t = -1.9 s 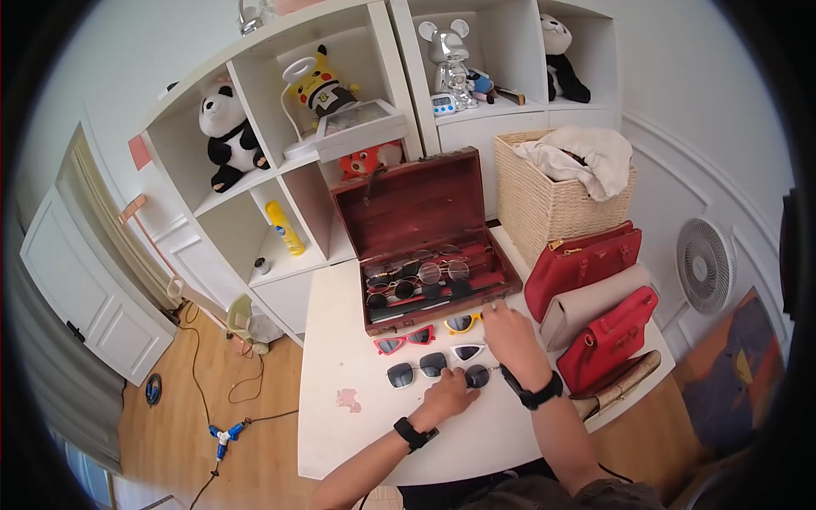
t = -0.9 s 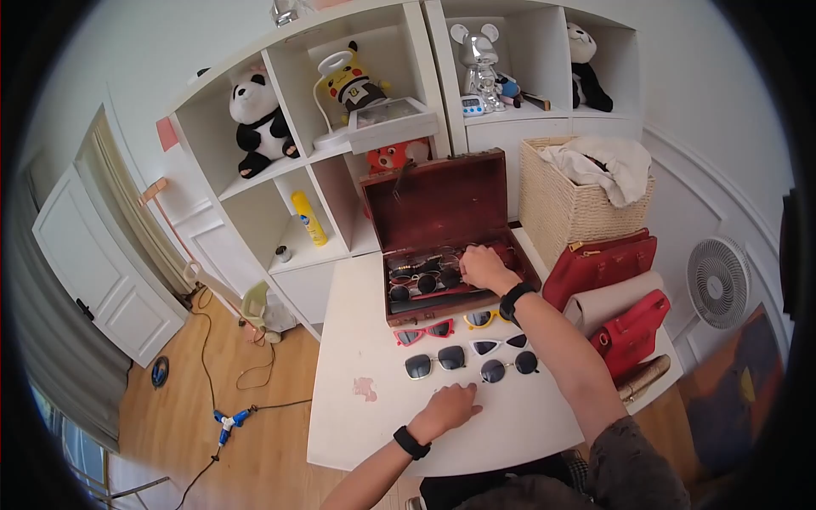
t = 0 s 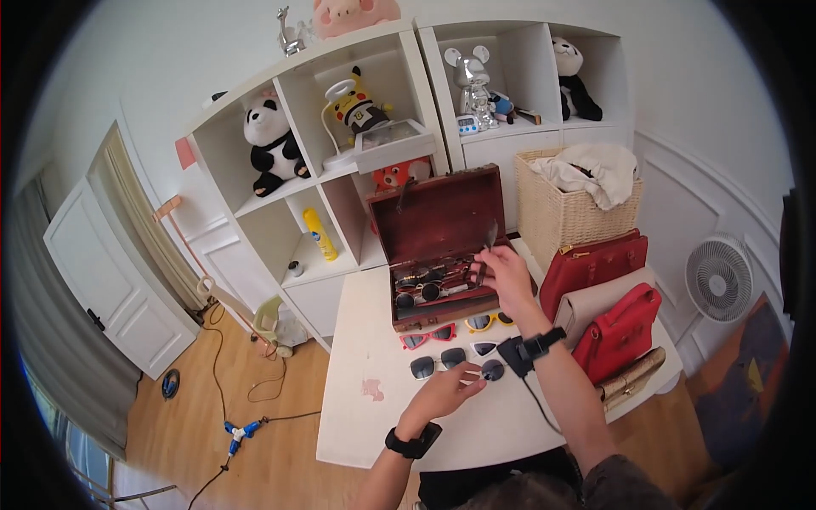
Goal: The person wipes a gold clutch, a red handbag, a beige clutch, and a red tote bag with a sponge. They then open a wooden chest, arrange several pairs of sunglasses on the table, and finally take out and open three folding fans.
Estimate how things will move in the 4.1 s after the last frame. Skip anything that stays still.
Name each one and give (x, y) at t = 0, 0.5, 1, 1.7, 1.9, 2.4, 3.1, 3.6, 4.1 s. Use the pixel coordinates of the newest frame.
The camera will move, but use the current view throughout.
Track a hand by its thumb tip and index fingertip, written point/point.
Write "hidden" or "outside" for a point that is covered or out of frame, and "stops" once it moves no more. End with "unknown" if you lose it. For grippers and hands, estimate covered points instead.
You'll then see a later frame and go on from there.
black round sunglasses with top bar: (485, 258) (471, 350) (475, 366) (480, 384) (478, 388) (480, 398) (493, 403) (500, 391) (501, 398)
left hand: (484, 382)/(477, 370) (462, 358)/(458, 351) (439, 374)/(438, 375) (445, 394)/(440, 395) (451, 396)/(448, 391) (438, 395)/(439, 392) (455, 396)/(452, 395) (478, 409)/(484, 399) (493, 417)/(493, 412)
right hand: (485, 251)/(482, 252) (487, 334)/(480, 327) (505, 360)/(507, 332) (499, 370)/(508, 360) (502, 379)/(510, 373) (510, 387)/(512, 380) (513, 375)/(516, 380) (495, 395)/(496, 366) (502, 404)/(498, 385)

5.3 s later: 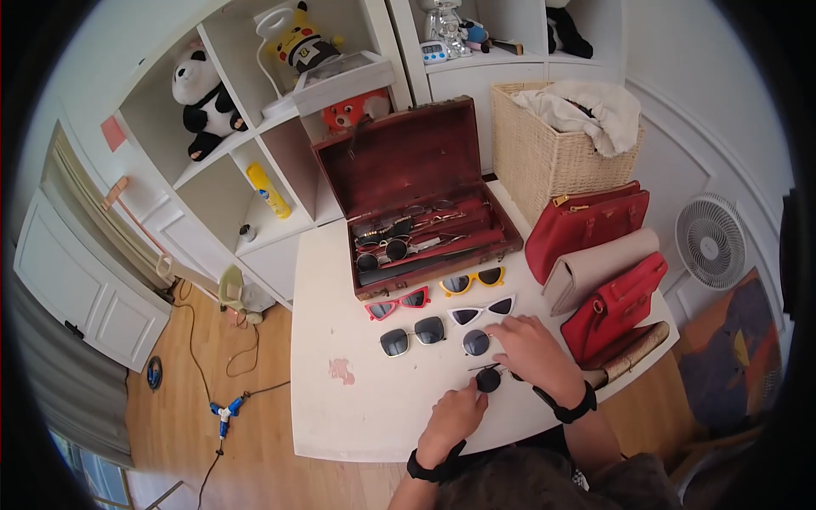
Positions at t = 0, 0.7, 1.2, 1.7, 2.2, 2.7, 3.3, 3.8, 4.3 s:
clear wire-frame glasses: hidden hidden hidden hidden (394, 348) (432, 347) (470, 377) (466, 389) (473, 386)
left hand: (484, 396)/(472, 383) (470, 406)/(442, 384) (450, 384)/(421, 361) (454, 388)/(432, 363) (412, 363)/(395, 347) (440, 371)/(440, 363) (440, 394)/(460, 413) (454, 397)/(450, 378) (435, 389)/(429, 386)
right hand: (499, 358)/(491, 333) (451, 267)/(466, 259) (442, 236)/(443, 235) (434, 229)/(431, 218) (415, 364)/(412, 350) (449, 378)/(434, 365) (475, 363)/(470, 339) (482, 380)/(486, 368) (512, 365)/(519, 359)

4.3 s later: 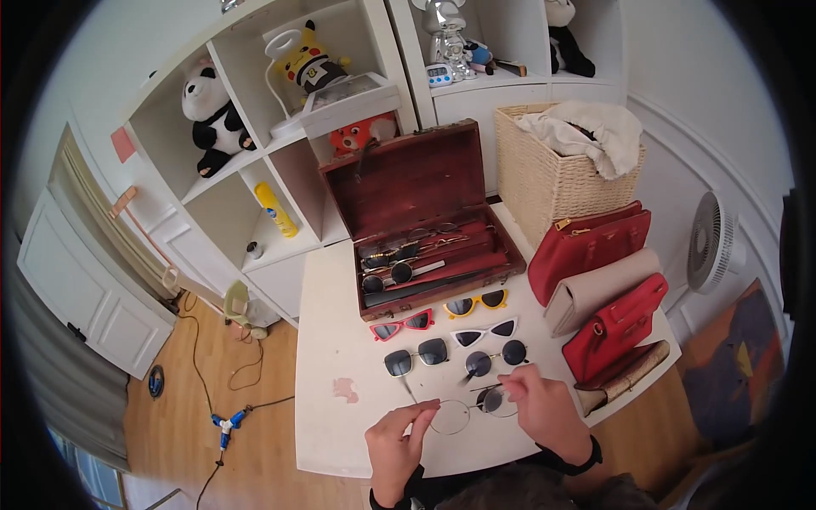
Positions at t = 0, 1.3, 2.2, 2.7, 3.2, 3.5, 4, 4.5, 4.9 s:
clear wire-frame glasses: (473, 407) (485, 398) (510, 415) (508, 418) stops
left hand: (436, 409)/(431, 406) (481, 418)/(459, 370) (492, 441)/(482, 422) (488, 439)/(479, 416) (494, 435)/(482, 415) (493, 432)/(481, 414) (490, 416)/(480, 400) (478, 420)/(465, 401) (443, 415)/(425, 398)
right hand: (511, 387)/(518, 381) (508, 379)/(502, 367) (522, 416)/(522, 409) (522, 416)/(519, 409) (527, 416)/(521, 409) (526, 414)/(519, 407) (527, 411)/(520, 398) (472, 267)/(471, 263) (407, 266)/(401, 256)

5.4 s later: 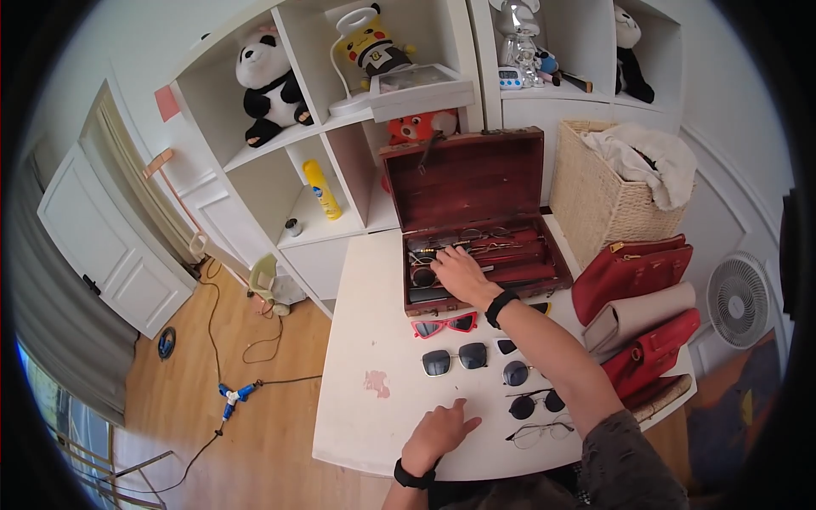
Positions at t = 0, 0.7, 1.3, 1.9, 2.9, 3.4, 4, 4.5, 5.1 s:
gold-rimmed round dark sunglasses: (435, 274) (492, 374) (487, 405) (491, 401) (494, 404) (466, 415) (445, 407) (451, 389) (457, 386)
left hand: (482, 418)/(461, 403) (477, 413)/(484, 390) (451, 405)/(451, 394) (441, 401)/(444, 394) (457, 405)/(448, 387) (472, 425)/(469, 401) (453, 407)/(440, 389) (437, 404)/(423, 383) (438, 406)/(421, 384)
right hand: (439, 274)/(437, 269) (493, 382)/(502, 377) (532, 398)/(529, 386) (536, 398)/(534, 390) (523, 396)/(519, 387) (470, 429)/(472, 403) (461, 429)/(469, 395) (472, 386)/(470, 377) (481, 384)/(476, 367)

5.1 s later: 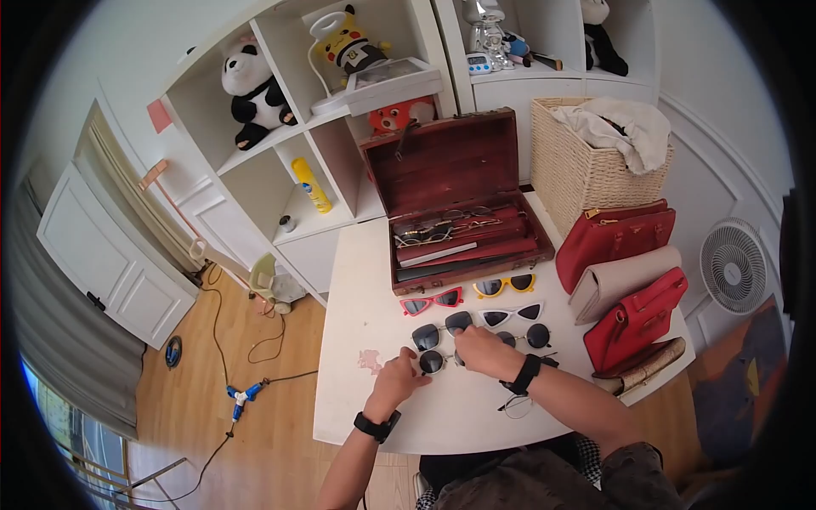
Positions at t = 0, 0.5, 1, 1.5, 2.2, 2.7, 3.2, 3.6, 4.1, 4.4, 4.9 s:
red-lens gold-frame sunglasses: hidden hidden hidden hidden hidden (432, 240) (370, 283) (418, 352) (464, 377) (456, 375) (457, 387)
left hand: (429, 380)/(412, 359) (433, 368)/(410, 348) (438, 373)/(438, 347) (432, 373)/(437, 350) (446, 368)/(446, 345) (444, 367)/(443, 345) (383, 327)/(388, 309) (420, 375)/(422, 355) (452, 405)/(452, 384) (429, 390)/(441, 374) (431, 384)/(433, 378)
right hand: (469, 355)/(464, 339) (466, 352)/(465, 337) (469, 259)/(467, 254) (455, 229)/(449, 225) (447, 235)/(447, 233) (442, 244)/(443, 234) (395, 293)/(396, 278) (430, 408)/(426, 391) (470, 416)/(456, 402) (504, 373)/(491, 357) (502, 392)/(488, 383)

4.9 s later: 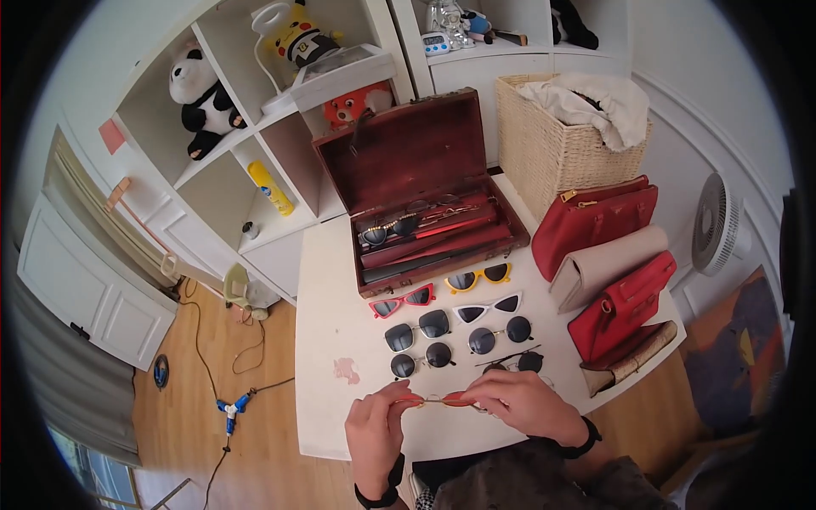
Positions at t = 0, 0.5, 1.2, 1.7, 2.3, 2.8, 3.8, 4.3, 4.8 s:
red-lens gold-frame sunglasses: (433, 400) (440, 407) (459, 426) (468, 431) (470, 418) (459, 408) (454, 407) (444, 418) (405, 408)
left hand: (405, 398)/(406, 393) (429, 411)/(419, 406) (428, 444)/(433, 428) (445, 437)/(447, 426) (454, 428)/(455, 419) (404, 402)/(394, 402) (407, 410)/(408, 405) (454, 428)/(448, 403) (416, 400)/(421, 400)
right hand: (482, 401)/(466, 394) (479, 401)/(477, 396) (499, 411)/(495, 398) (508, 393)/(511, 386) (511, 385)/(514, 382) (499, 392)/(491, 386) (485, 397)/(481, 396) (446, 406)/(448, 399) (425, 427)/(437, 404)

